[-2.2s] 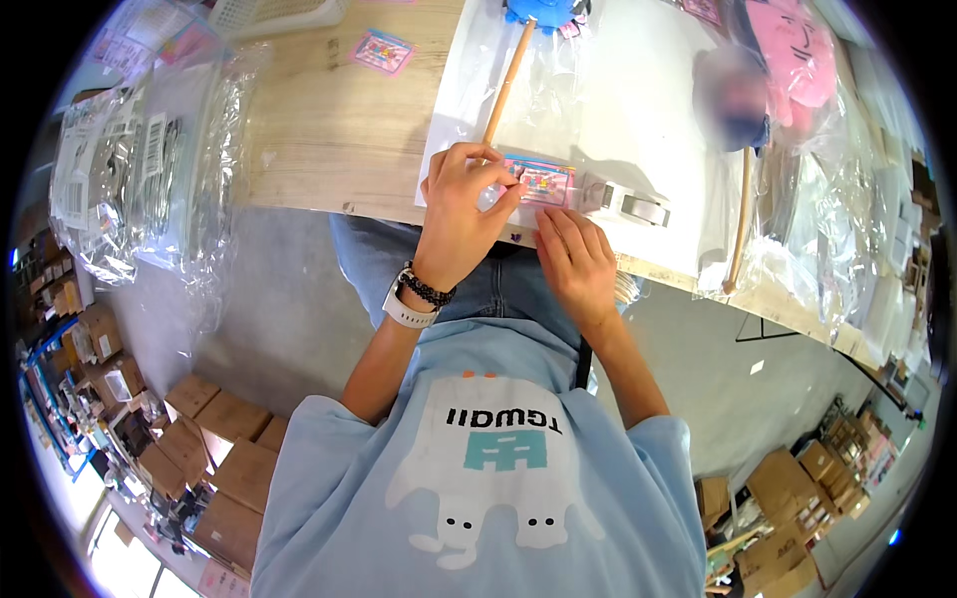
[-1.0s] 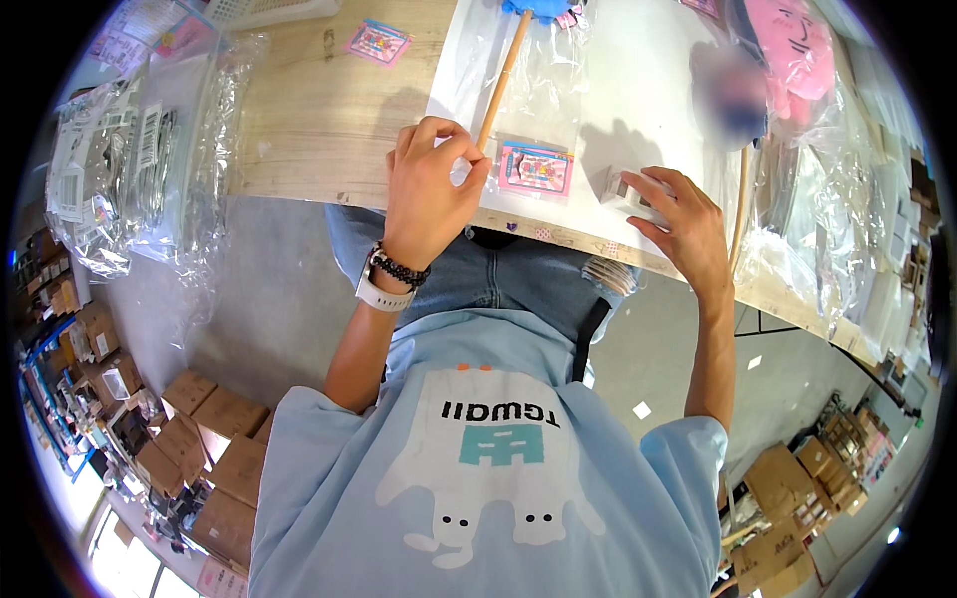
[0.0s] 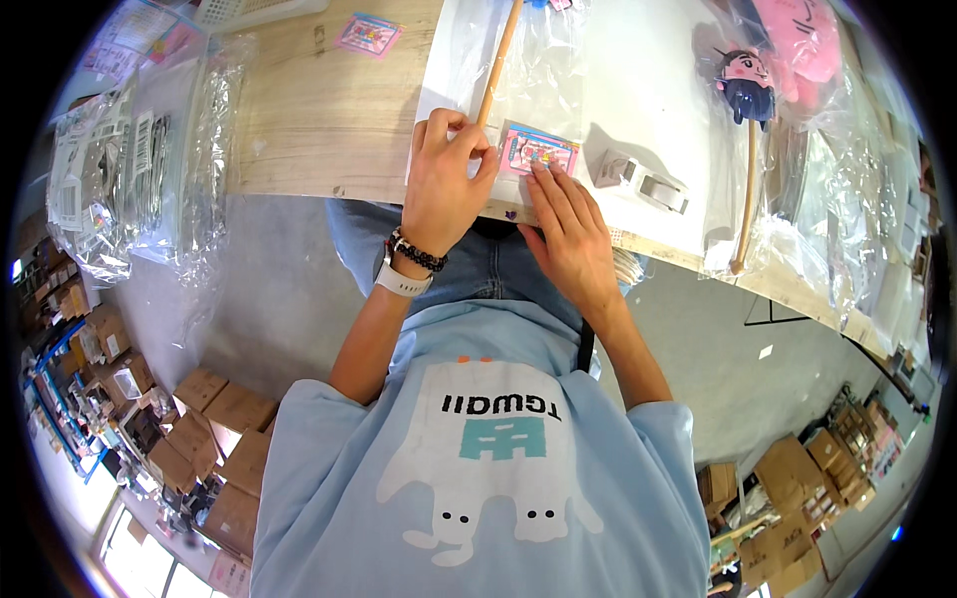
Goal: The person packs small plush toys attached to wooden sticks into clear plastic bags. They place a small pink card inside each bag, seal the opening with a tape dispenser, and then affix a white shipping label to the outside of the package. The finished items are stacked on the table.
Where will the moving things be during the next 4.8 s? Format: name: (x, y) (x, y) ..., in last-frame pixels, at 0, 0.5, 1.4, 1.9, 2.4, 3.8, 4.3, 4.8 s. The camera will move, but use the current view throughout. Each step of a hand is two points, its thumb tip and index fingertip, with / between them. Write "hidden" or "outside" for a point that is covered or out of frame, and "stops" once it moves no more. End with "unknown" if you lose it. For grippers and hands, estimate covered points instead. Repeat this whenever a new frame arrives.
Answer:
left hand: (487, 151)/(481, 149) (492, 157)/(489, 152) (496, 157)/(497, 144) (495, 154)/(489, 143) (494, 170)/(501, 130) unknown
right hand: (526, 228)/(531, 178) (522, 221)/(533, 171) (511, 215)/(524, 163) (509, 216)/(523, 161) unknown

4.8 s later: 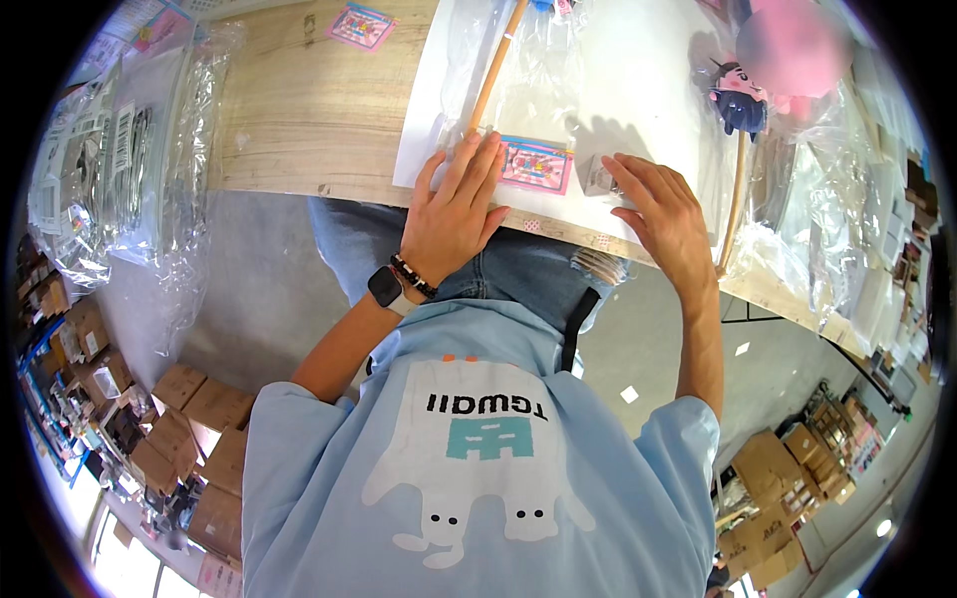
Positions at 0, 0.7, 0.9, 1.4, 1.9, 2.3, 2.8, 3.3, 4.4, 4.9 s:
small pink card: (535, 164) (538, 167) (538, 168) (538, 166) (539, 167) (541, 165) (544, 165) (539, 166) (581, 166) (593, 163)
white tape dispenser: (607, 178) (607, 178) (607, 178) (607, 178) (607, 178) (607, 178) (607, 178) (607, 178) (607, 178) (643, 191)
right hand: (623, 214)/(608, 159) (557, 218)/(574, 190) (559, 209)/(574, 189) (548, 189)/(550, 175) (546, 173)/(541, 171) (549, 172)/(541, 172) (548, 173)/(544, 172) (564, 175)/(546, 172) (569, 202)/(549, 192) (605, 212)/(621, 147)

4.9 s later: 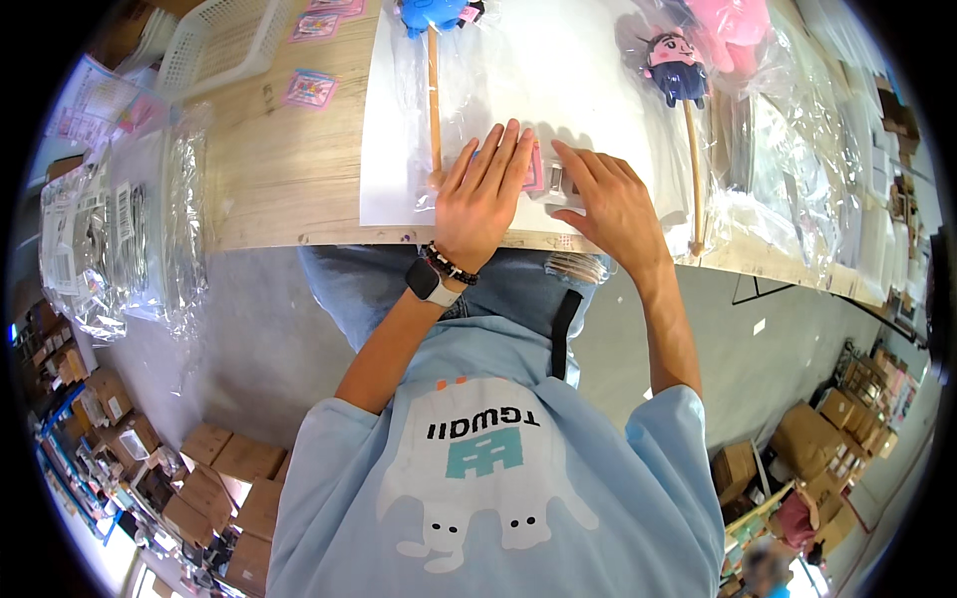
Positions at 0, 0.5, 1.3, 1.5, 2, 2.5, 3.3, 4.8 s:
light blue plush toy on a stick in a clear bag: (441, 91) (445, 89) (454, 97) (457, 95) (456, 97) (444, 94) (458, 102) (475, 96)
small pink card: (534, 167) (531, 172) (530, 193) (536, 203) (520, 201) (504, 199) (518, 204) (541, 206)
white tape dispenser: (568, 181) (574, 181) (583, 200) (582, 202) (575, 207) (583, 203) (608, 183) (608, 183)
left hand: (509, 171)/(527, 132) (509, 168)/(529, 134) (510, 188)/(541, 155) (512, 195)/(539, 155) (526, 196)/(535, 158) (488, 185)/(506, 154) (514, 210)/(524, 171) (466, 167)/(436, 126)
right hand: (563, 212)/(559, 146) (571, 209)/(590, 152) (569, 231)/(596, 172) (567, 235)/(594, 174) (560, 243)/(590, 179) (561, 231)/(597, 172) (558, 228)/(569, 200) (553, 209)/(545, 198)

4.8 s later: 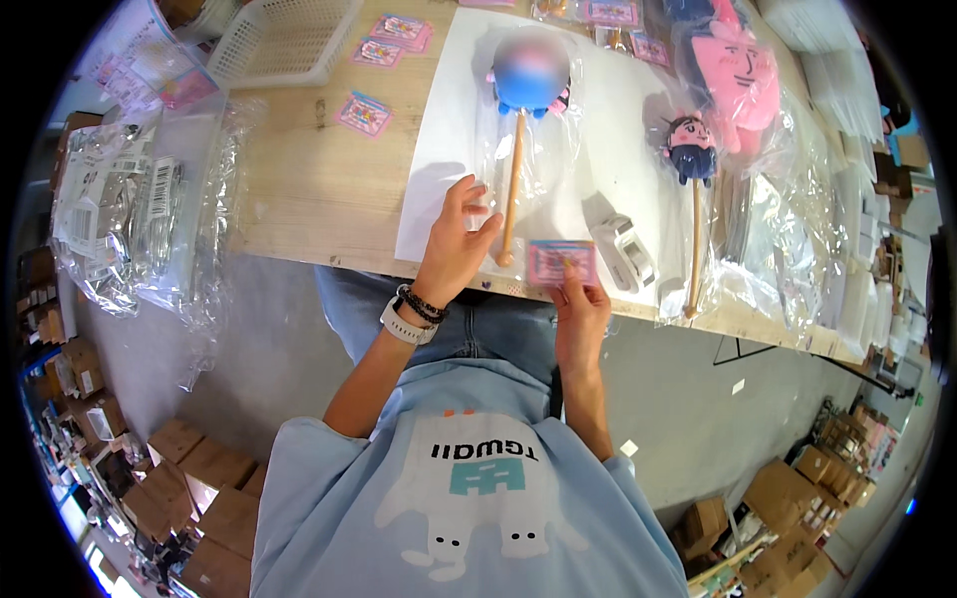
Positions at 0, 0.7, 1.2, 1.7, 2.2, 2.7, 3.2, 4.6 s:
light blue plush toy on a stick in a clear bag: (523, 157) (534, 165) (426, 224) (436, 226) (439, 227) stops
small pink card: (561, 263) (608, 278) (544, 207) (550, 217) (557, 209) (566, 203) (566, 203) (542, 222)
white tape dispenser: (624, 251) (624, 251) (624, 251) (624, 251) (621, 253) (609, 268) (598, 270) (621, 238)
left hand: (500, 219)/(478, 176) (537, 202)/(541, 172) (423, 255)/(436, 234) (530, 271)/(538, 221) (555, 253)/(571, 218) (576, 262)/(590, 250) (576, 263)/(575, 251) (512, 191)/(509, 175)
right hand: (570, 267)/(563, 256) (609, 277)/(607, 253) (546, 207)/(545, 199) (570, 264)/(594, 227) (611, 274)/(641, 244) (602, 295)/(628, 255) (594, 299)/(615, 255) (545, 248)/(546, 229)

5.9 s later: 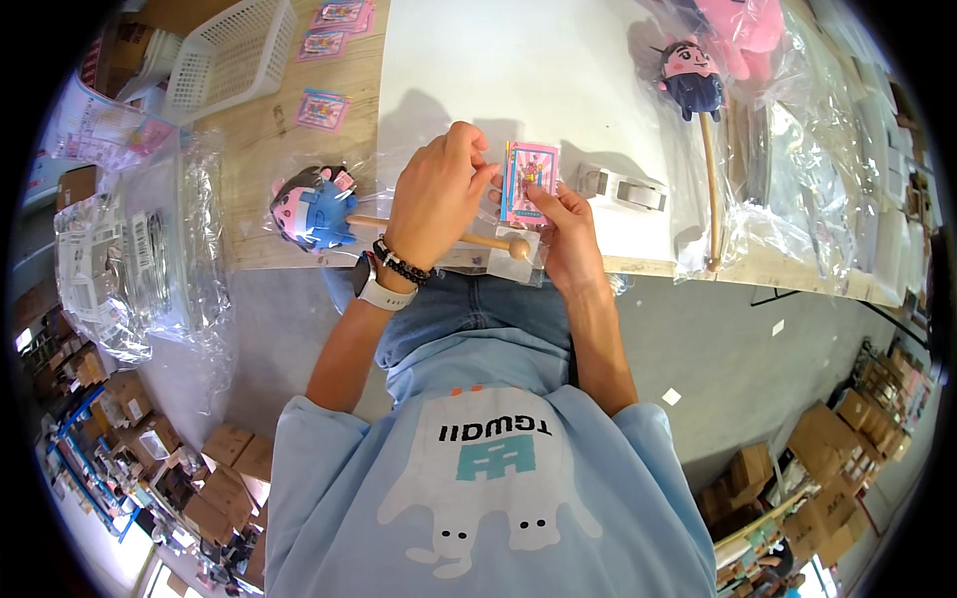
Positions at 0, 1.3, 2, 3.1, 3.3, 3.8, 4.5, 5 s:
light blue plush toy on a stick in a clear bag: (389, 221) (439, 226) (445, 218) (468, 234) (468, 252) (455, 243) (447, 258) (429, 249)
small pink card: (531, 184) (533, 191) (546, 182) (567, 200) (558, 230) (557, 202) (569, 217) (585, 212)
white tape dispenser: (622, 190) (604, 188) (610, 188) (630, 208) (651, 200) (638, 178) stops
left hand: (493, 168)/(476, 146) (555, 195)/(526, 186) (569, 180)/(558, 175) (580, 202)/(578, 194) (576, 228)/(577, 221) (564, 203)/(564, 193) (575, 214)/(565, 171) (515, 184)/(503, 176)
right hand: (531, 184)/(510, 176) (597, 210)/(613, 148) (607, 214)/(627, 170) (619, 229)/(655, 182) (640, 223)/(680, 182) (649, 193)/(704, 167) (591, 201)/(585, 200) (593, 203)/(574, 202)

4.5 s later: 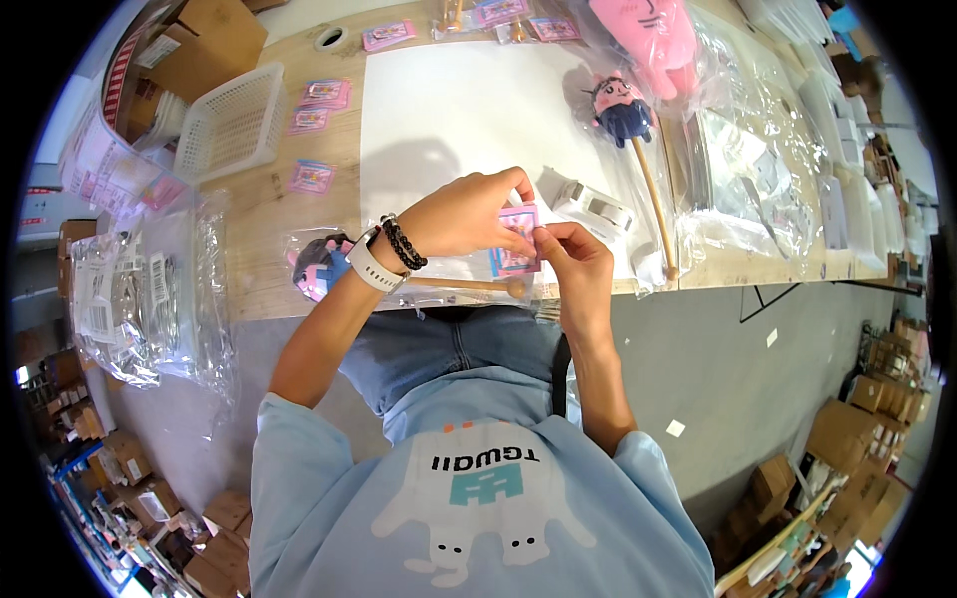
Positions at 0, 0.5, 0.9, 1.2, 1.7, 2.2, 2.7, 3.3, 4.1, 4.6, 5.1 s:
light blue plush toy on a stick in a clear bag: (416, 280) (401, 280) (392, 264) (399, 190) outside outside outside outside outside hidden hidden
small pink card: (514, 241) (531, 237) (533, 251) (583, 207) outside (546, 23) (532, 15) (532, 15) (532, 15) (532, 15) hidden
navy plush toy on a stick in a clear bag: (644, 169) (644, 169) (644, 169) (644, 169) (644, 169) (644, 169) (642, 174) (658, 166) (460, 223) (470, 215) (469, 211)
left hand: (526, 243)/(515, 208) (473, 225)/(463, 220) (423, 213)/(417, 201) (357, 254)/(354, 239) (388, 256)/(388, 243) (390, 253)/(392, 241) (390, 257)/(387, 256) (489, 284)/(494, 265) (433, 272)/(444, 250) (435, 309)/(439, 299) (450, 338)/(443, 308)
right hand: (540, 230)/(535, 231) (544, 233)/(530, 237) (530, 284)/(513, 260) (576, 241)/(558, 217) outside (563, 39)/(571, 38) (653, 198)/(669, 189) (675, 199)/(689, 185) (482, 297)/(480, 295) (466, 328)/(461, 321) (465, 327)/(462, 312)

